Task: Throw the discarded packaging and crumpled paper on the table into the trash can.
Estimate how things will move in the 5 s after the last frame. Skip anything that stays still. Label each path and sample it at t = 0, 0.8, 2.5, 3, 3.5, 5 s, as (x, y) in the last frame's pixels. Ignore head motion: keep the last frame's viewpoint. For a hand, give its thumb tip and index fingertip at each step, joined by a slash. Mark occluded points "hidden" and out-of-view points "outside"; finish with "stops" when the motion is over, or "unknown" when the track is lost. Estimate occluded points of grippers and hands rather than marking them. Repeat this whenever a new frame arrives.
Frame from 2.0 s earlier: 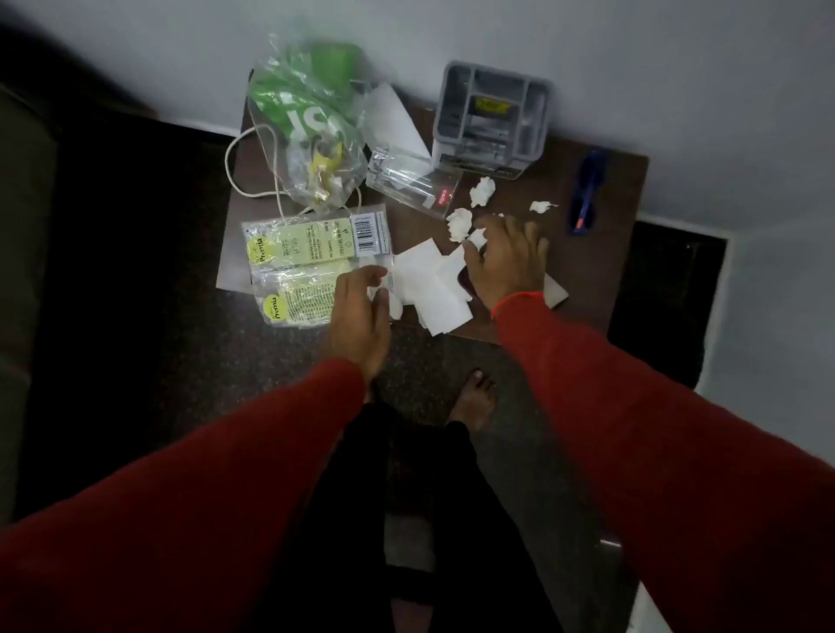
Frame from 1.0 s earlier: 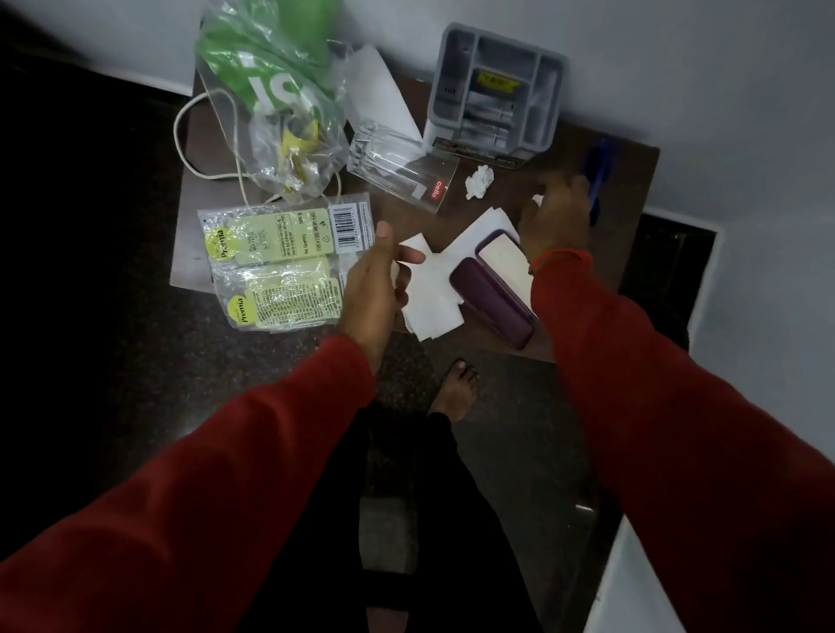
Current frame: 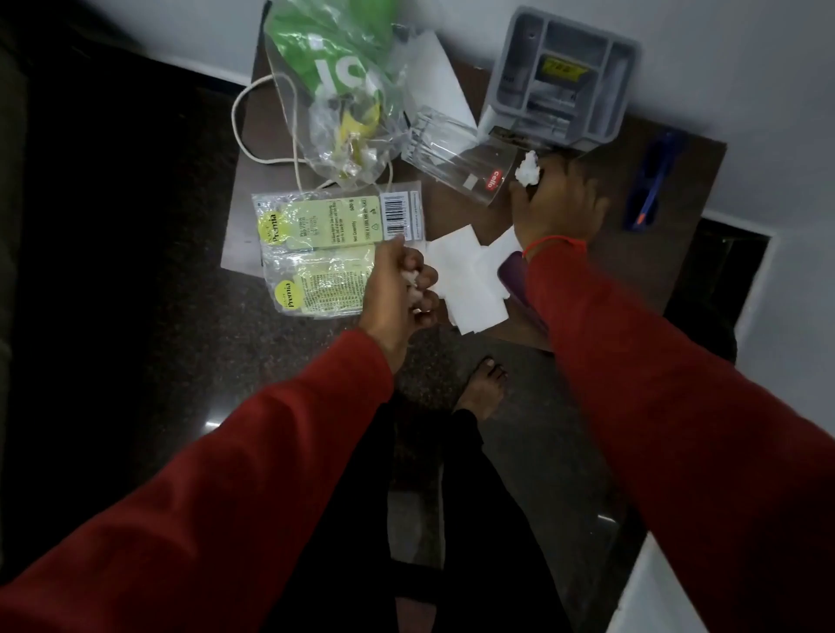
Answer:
crumpled white paper ball: (527, 170) (305, 265) hidden hidden hidden hidden
yellow-labelled clear packaging: (337, 248) (337, 248) (253, 218) (530, 286) (729, 336) (650, 365)
green and clear plastic bag: (337, 81) (337, 81) (375, 79) (619, 281) (770, 406) (705, 374)
left hand: (403, 238)/(412, 271) (281, 232)/(309, 258) (275, 216)/(271, 200) unknown
right hand: (520, 182)/(539, 173) (361, 248)/(343, 229) (390, 95)/(391, 1) unknown

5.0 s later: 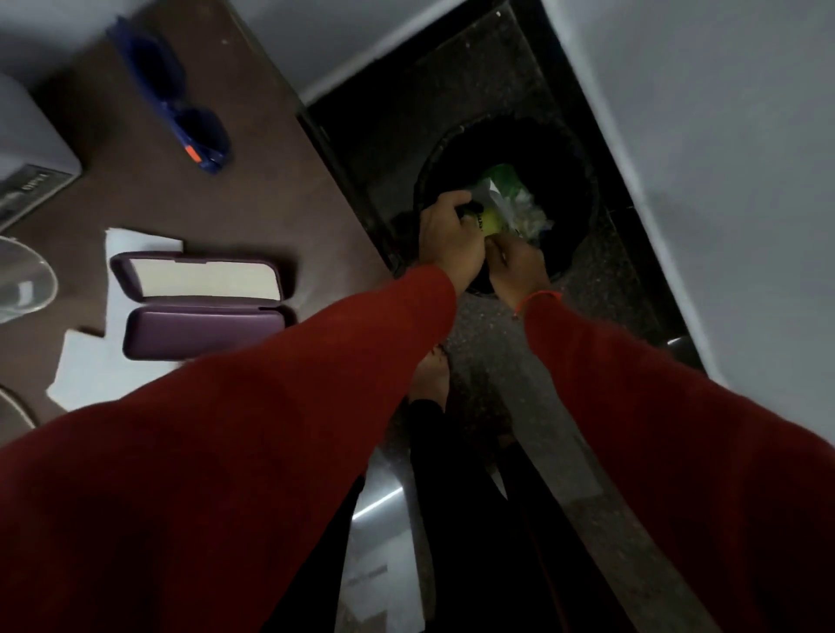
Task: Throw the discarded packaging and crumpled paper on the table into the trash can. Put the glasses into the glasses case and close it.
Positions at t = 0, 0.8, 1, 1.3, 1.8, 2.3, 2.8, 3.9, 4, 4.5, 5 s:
purple glasses case: (202, 305) (202, 305) (202, 305) (202, 305) (202, 305) (161, 319) (177, 305) (94, 381) (96, 371) (87, 395) (65, 469)
blue glasses: (170, 95) (170, 95) (170, 95) (170, 95) (170, 95) (170, 95) (170, 95) (170, 95) (171, 103) (145, 94) (39, 451)
left hand: (461, 218)/(465, 196) (52, 310)/(63, 271) outside outside outside (6, 441)/outside (92, 406)/(75, 388) outside/(53, 329) outside/(54, 321) outside/(35, 352) outside/(10, 446)
right hand: (493, 242)/(487, 254) (162, 223)/(174, 257) (5, 304)/(25, 330) outside outside (165, 358)/(164, 304) (192, 335)/(189, 291) (113, 139)/(139, 134) (141, 120)/(181, 101) (162, 151)/(184, 147) (35, 524)/(50, 513)

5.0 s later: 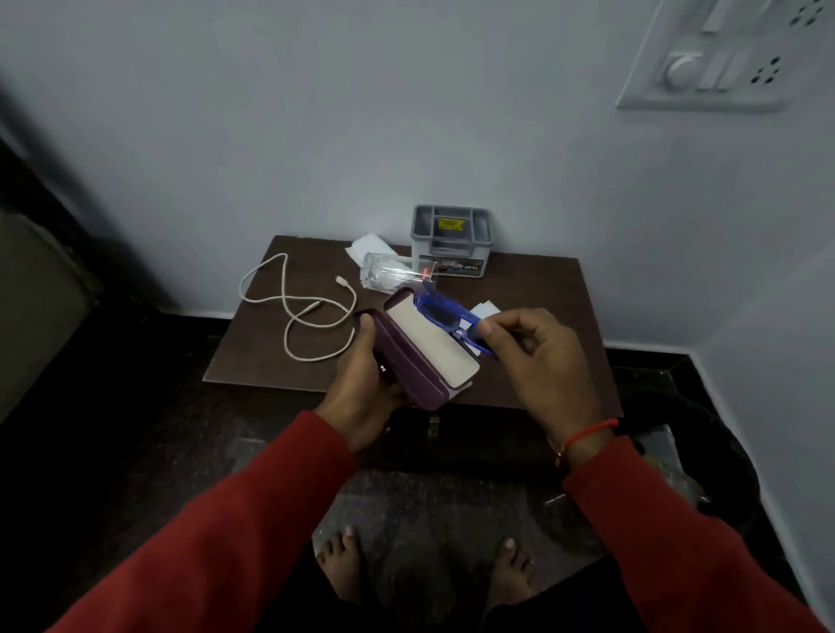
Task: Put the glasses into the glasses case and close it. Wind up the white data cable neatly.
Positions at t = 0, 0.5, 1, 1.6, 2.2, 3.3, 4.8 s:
purple glasses case: (420, 347) (434, 365) (440, 360) (451, 364) (416, 380) (495, 295) (457, 284)
blue glasses: (453, 321) (456, 347) (445, 346) (468, 350) hidden hidden hidden
left hand: (363, 315)/(403, 323) (402, 337)/(428, 342) (416, 332)/(434, 340) (429, 334)/(437, 346) (426, 330)/(391, 341) (404, 320)/(410, 321) (353, 310)/(372, 312)
right hand: (483, 325)/(482, 329) (493, 347)/(485, 341) (460, 357)/(466, 358) (464, 362)/(479, 332) (427, 361)/(414, 388) (531, 291)/(547, 292) (495, 260)/(498, 262)

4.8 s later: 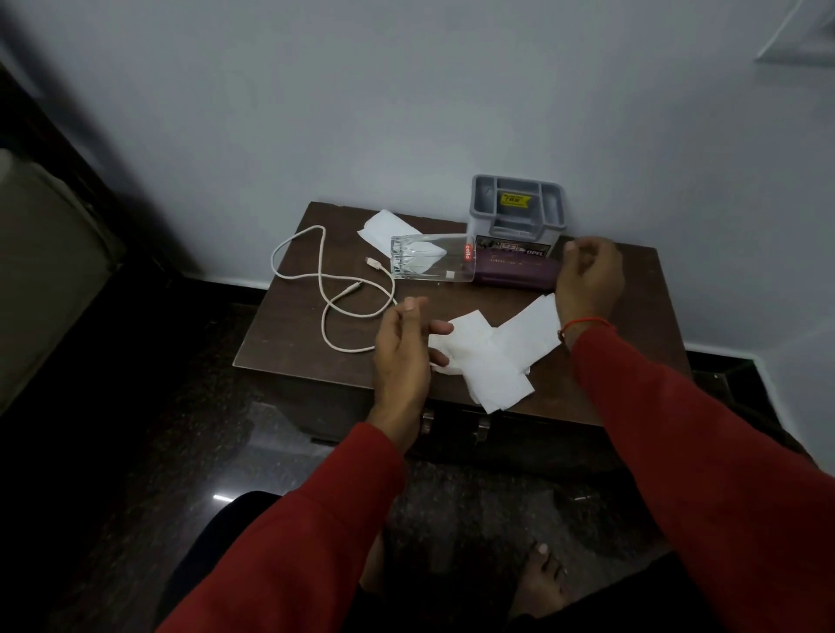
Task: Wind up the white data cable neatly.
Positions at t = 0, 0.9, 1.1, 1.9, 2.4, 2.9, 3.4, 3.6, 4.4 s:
white data cable: (334, 286) (275, 260) (235, 152) (478, 186) (603, 451) (823, 212) (604, 446) (676, 443) (697, 183)
left hand: (409, 301)/(429, 303) (290, 261)/(265, 241) (360, 256)/(235, 241) (386, 266)/(416, 282) (575, 253)/(567, 227) (428, 346)/(400, 410) outside outside outside/(763, 23)
right hand: (571, 247)/(572, 249) (368, 146)/(359, 151) outside (690, 208)/(663, 214) (573, 298)/(527, 326) outside (603, 424)/(598, 434) (766, 546)/outside (661, 488)/(624, 459)

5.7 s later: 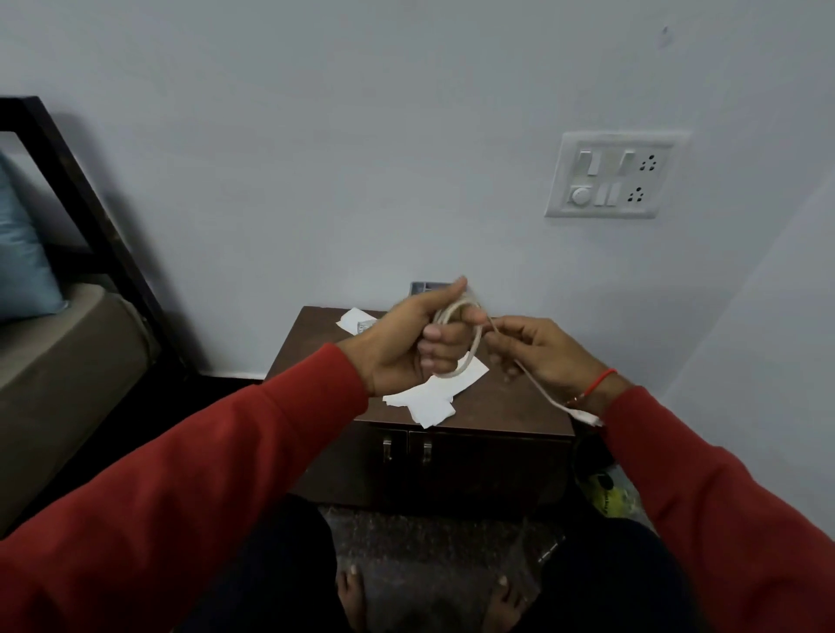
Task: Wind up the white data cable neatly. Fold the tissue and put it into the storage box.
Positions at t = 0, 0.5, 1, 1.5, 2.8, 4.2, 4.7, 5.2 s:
white data cable: (457, 337) (419, 316) (450, 382) (466, 356) (453, 362) (325, 318) (365, 308) (380, 313)
clear drinking glass: (382, 333) (382, 333) (382, 333) (382, 333) (382, 333) (370, 332) (384, 362) (386, 362)
white tissue: (356, 321) (356, 321) (356, 321) (356, 321) (356, 321) (356, 321) (357, 359) (363, 359)
left hand: (464, 280)/(483, 321) (409, 270)/(442, 291) (467, 320)/(475, 393) (497, 347)/(464, 377) (432, 338)/(441, 329) (312, 323)/(307, 314) (354, 311)/(352, 302) (369, 311)/(366, 307)
right hand: (485, 336)/(471, 339) (451, 368)/(435, 371) (476, 360)/(474, 363) (486, 367)/(478, 366) (473, 361)/(472, 350) (349, 346)/(355, 323) (369, 383)/(360, 357) (368, 380)/(363, 354)

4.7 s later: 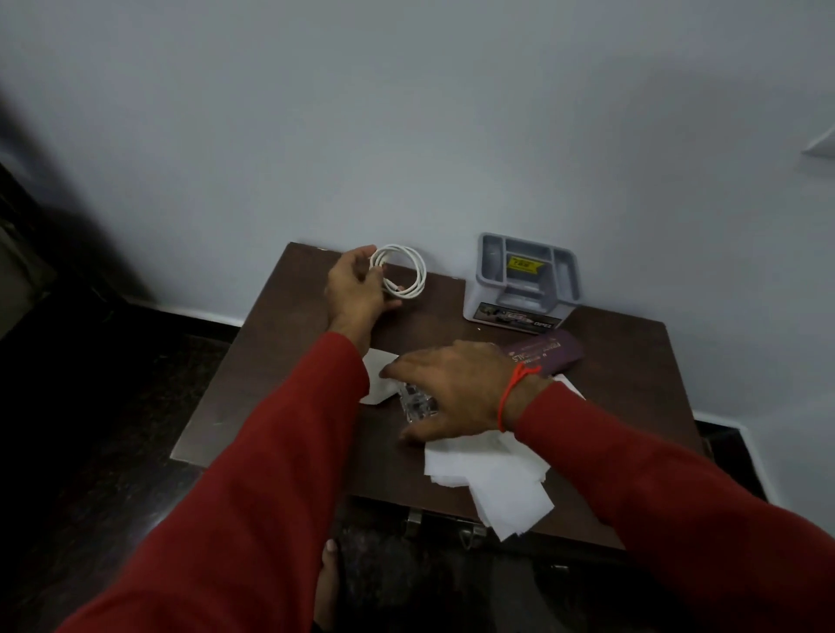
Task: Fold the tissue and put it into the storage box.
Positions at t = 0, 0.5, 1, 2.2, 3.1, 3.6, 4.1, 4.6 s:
white data cable: (398, 271) (419, 281) (420, 281) (426, 289) stops
clear drinking glass: (431, 397) (432, 392) (456, 383) (462, 378) (304, 358) (308, 348) (287, 333) (270, 348)
white tissue: (566, 386) (566, 386) (566, 386) (566, 386) (565, 419) (565, 418) (494, 458) (486, 450)
left hand: (376, 270)/(375, 253) (400, 273)/(396, 262) (412, 278)/(390, 260) (475, 404)/(443, 349) (333, 365)/(264, 356) (360, 363)/(278, 325) (370, 356)/(316, 319) (310, 355)/(229, 326)
right hand: (400, 433)/(384, 368) (397, 424)/(389, 361) (485, 348)/(474, 308) (538, 449)/(543, 405) (496, 457)/(519, 405) (560, 421)/(549, 406) (500, 504)/(480, 468) (496, 458)/(531, 395)

